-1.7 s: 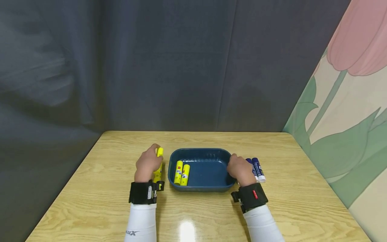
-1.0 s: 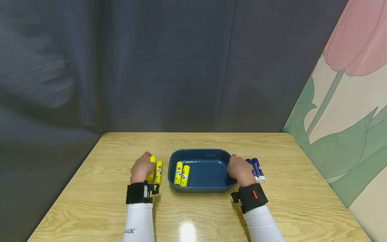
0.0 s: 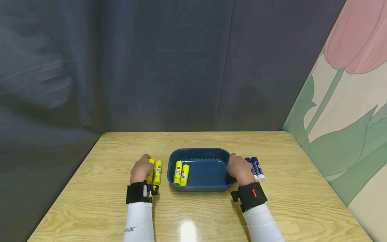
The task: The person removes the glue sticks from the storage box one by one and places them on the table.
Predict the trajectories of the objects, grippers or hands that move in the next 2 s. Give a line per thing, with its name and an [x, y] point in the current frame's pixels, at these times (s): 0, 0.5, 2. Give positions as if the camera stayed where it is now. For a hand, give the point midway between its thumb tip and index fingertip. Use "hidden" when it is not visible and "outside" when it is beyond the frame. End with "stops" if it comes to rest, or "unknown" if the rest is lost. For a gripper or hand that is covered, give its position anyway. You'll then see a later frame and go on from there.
left hand: [154, 162] [153, 162] [167, 152]

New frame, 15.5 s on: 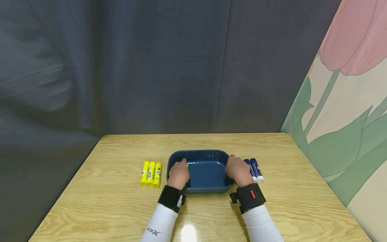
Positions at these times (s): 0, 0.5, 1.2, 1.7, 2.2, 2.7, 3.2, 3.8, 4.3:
yellow glue stick: hidden hidden [187, 175] [187, 174] [187, 174] [186, 174] [186, 171] [179, 165] [156, 160]
left hand: [190, 166] [190, 166] [191, 168] [191, 167] [192, 166] [192, 166] [192, 162] [185, 156] [163, 149]

